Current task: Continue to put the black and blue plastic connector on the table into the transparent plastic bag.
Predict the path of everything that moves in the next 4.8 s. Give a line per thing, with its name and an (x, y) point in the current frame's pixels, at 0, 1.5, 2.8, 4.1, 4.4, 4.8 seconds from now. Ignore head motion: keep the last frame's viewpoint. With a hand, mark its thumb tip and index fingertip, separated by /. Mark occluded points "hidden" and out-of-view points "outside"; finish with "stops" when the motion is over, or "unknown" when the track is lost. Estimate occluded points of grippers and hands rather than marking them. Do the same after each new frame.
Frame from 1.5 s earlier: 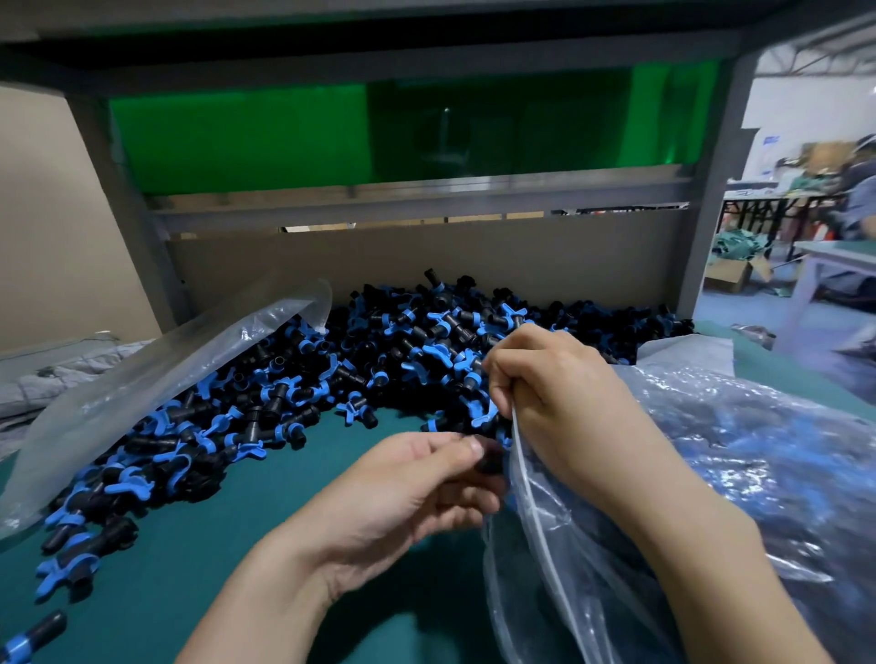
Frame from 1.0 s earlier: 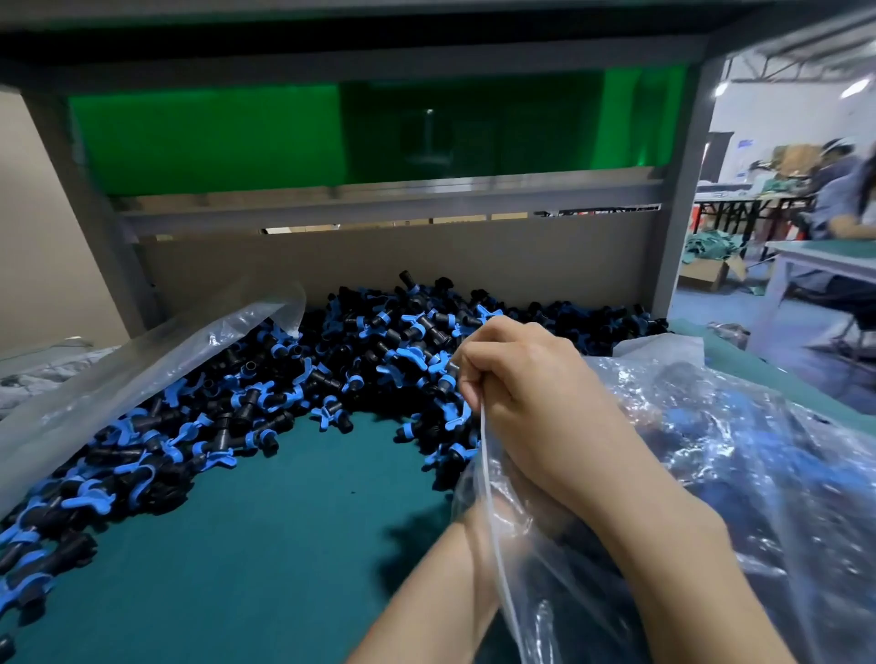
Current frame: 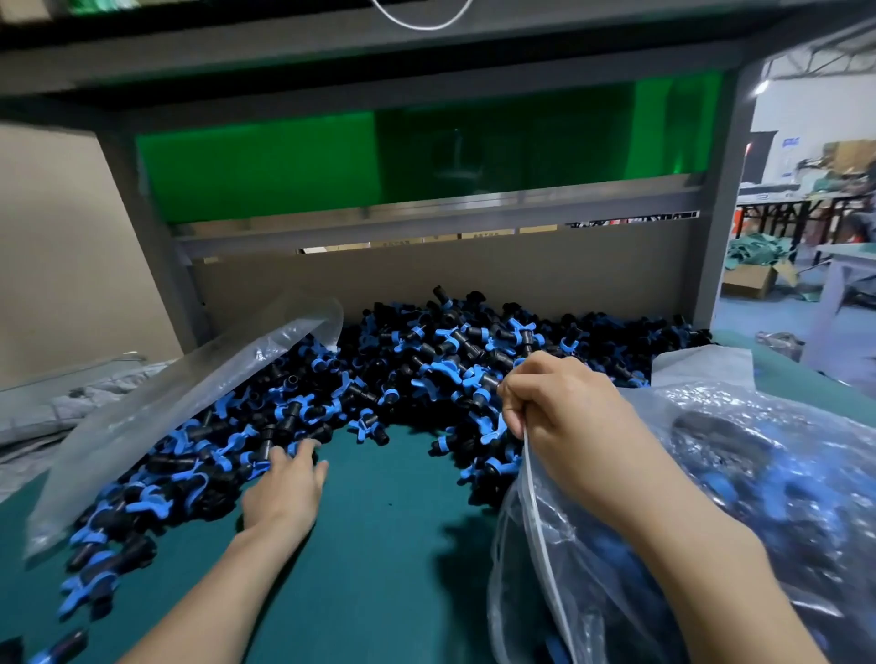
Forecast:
transparent plastic bag of connectors: (712, 520) (681, 519) (682, 523) (678, 523) (680, 521) (711, 518)
black and blue plastic connector: hidden (408, 444) (408, 446) (408, 446) (418, 443) (486, 441)
left hand: (315, 454)/(308, 443) (385, 472)/(397, 464) (391, 474)/(399, 466) (384, 471)/(399, 476) (395, 461)/(410, 469) (472, 451)/(486, 418)

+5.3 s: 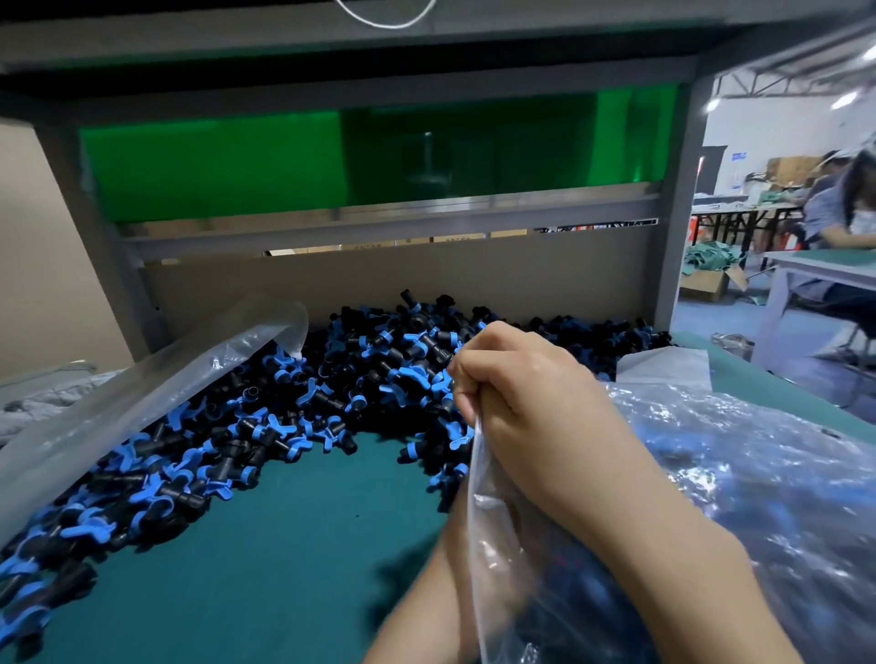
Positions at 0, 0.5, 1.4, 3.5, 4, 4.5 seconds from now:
transparent plastic bag of connectors: (698, 520) (688, 521) (672, 533) (726, 544) (742, 542) (708, 538)
right hand: (487, 394)/(484, 426) (502, 391)/(497, 422) (511, 401)/(501, 431) (503, 396)/(498, 428) (508, 380)/(501, 410) (526, 376)/(520, 409)

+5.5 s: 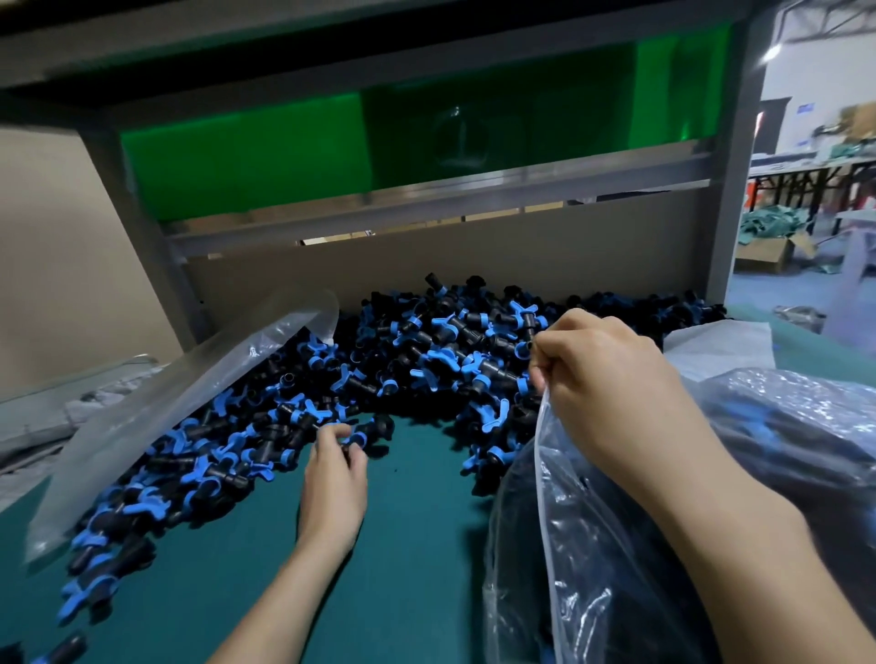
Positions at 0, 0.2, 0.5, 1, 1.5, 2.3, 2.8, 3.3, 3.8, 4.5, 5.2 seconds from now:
transparent plastic bag of connectors: (705, 513) (699, 521) (685, 521) (678, 527) (683, 528) (730, 528) (766, 534) (732, 524) (697, 528) (702, 536) (680, 534)
black and blue plastic connector: (367, 433) (364, 443) (360, 443) (392, 455) (386, 448) (472, 437) hidden hidden hidden hidden hidden
black and blue plastic connector: hidden hidden hidden hidden hidden hidden hidden hidden hidden (321, 461) (360, 455)
left hand: (352, 441)/(354, 438) (329, 458)/(340, 455) (322, 459)/(346, 461) (359, 468)/(363, 453) (351, 465)/(360, 452) (426, 426)/(454, 435) (582, 522)/(604, 537) (582, 511)/(608, 519) (324, 464)/(294, 438) (284, 472)/(301, 469) (331, 484)/(339, 465)
right hand: (561, 359)/(551, 394) (560, 360)/(550, 398) (558, 365)/(550, 400) (565, 365)/(548, 401) (567, 366)/(550, 400) (562, 360)/(549, 397) (549, 349)/(541, 381) (535, 365)/(524, 390) (542, 372)/(533, 399) (548, 369)/(535, 403) (551, 375)/(536, 407)

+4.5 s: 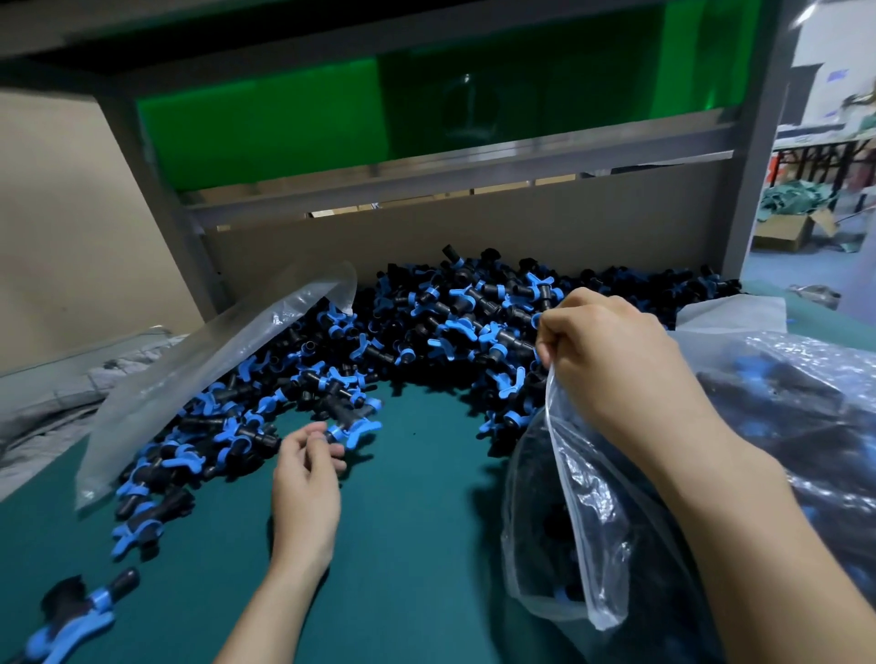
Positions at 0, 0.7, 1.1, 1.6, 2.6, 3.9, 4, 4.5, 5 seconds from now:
transparent plastic bag of connectors: (712, 486) (691, 485) (694, 484) (693, 486) (728, 485) (748, 480) (738, 479) (717, 471) (717, 469)
black and blue plastic connector: (346, 422) (383, 417) (389, 429) (385, 425) (428, 419) hidden hidden hidden hidden
black and blue plastic connector: hidden hidden hidden hidden (341, 389) (341, 389) (341, 389) (341, 389) (338, 413)
left hand: (313, 432)/(329, 429) (356, 443)/(364, 425) (358, 445)/(368, 428) (351, 440)/(364, 428) (381, 416)/(405, 417) (531, 393)/(555, 395) (432, 390)/(449, 381) (363, 404)/(353, 390) (312, 418)/(315, 413)

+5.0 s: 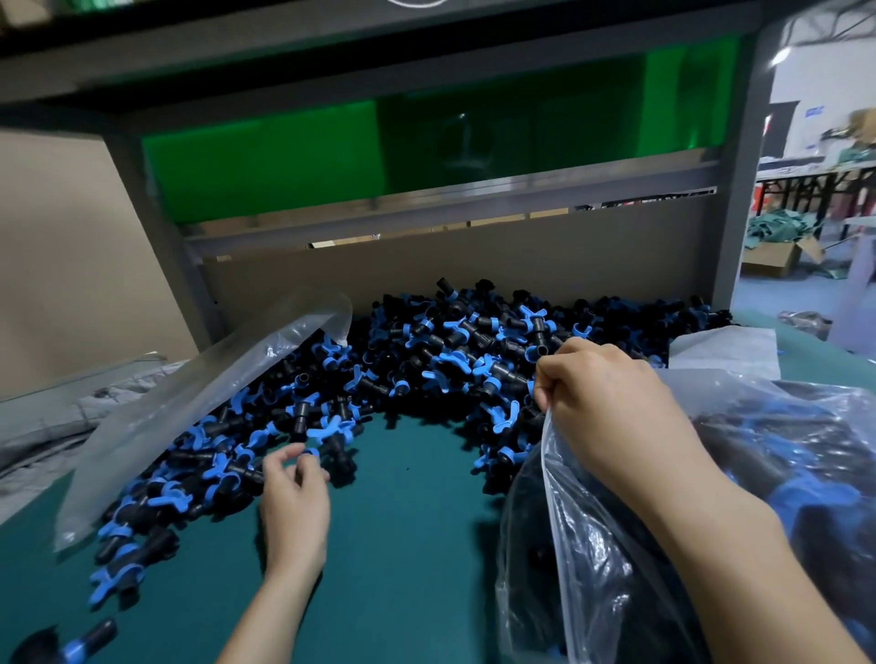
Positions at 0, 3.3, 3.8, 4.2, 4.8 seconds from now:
transparent plastic bag of connectors: (712, 513) (671, 504) (658, 513) (656, 515) (663, 517)
left hand: (304, 453)/(306, 448) (443, 407)/(462, 399) (256, 485)/(267, 447) (220, 489)/(208, 476) (364, 449)/(381, 460)

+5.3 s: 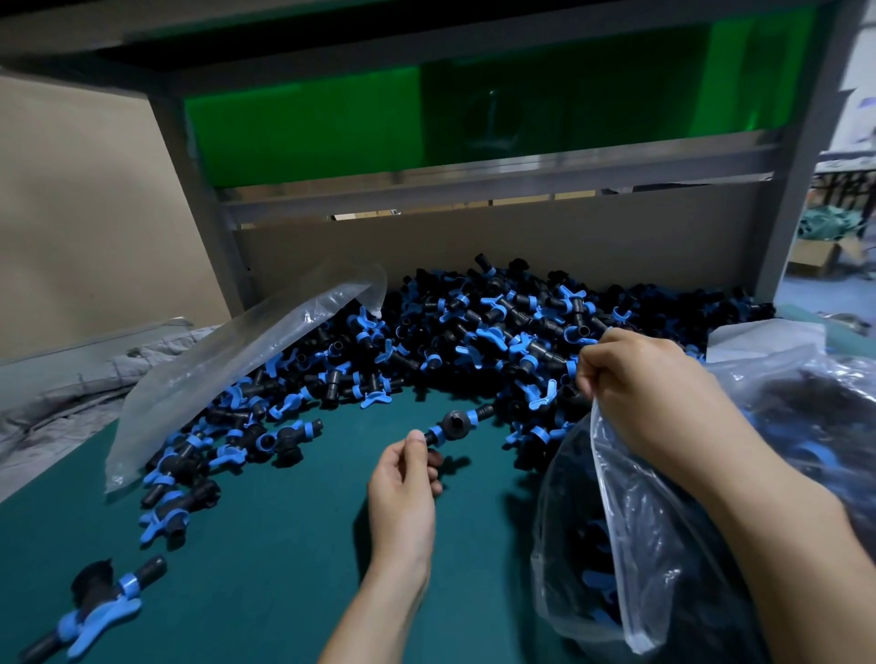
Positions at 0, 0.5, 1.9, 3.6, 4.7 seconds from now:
transparent plastic bag of connectors: (723, 500) (720, 499) (721, 502) (759, 494) (735, 507)
black and blue plastic connector: (289, 440) (289, 440) (289, 440) (289, 440) (395, 462)
left hand: (413, 433)/(433, 456) (408, 432)/(432, 454) (413, 445)/(423, 429) (572, 423)/(595, 426) (353, 440)/(362, 419)
right hand: (612, 370)/(594, 399) (618, 372)/(598, 400) (616, 370)/(594, 399) (599, 355)/(600, 383) (604, 374)/(588, 400)

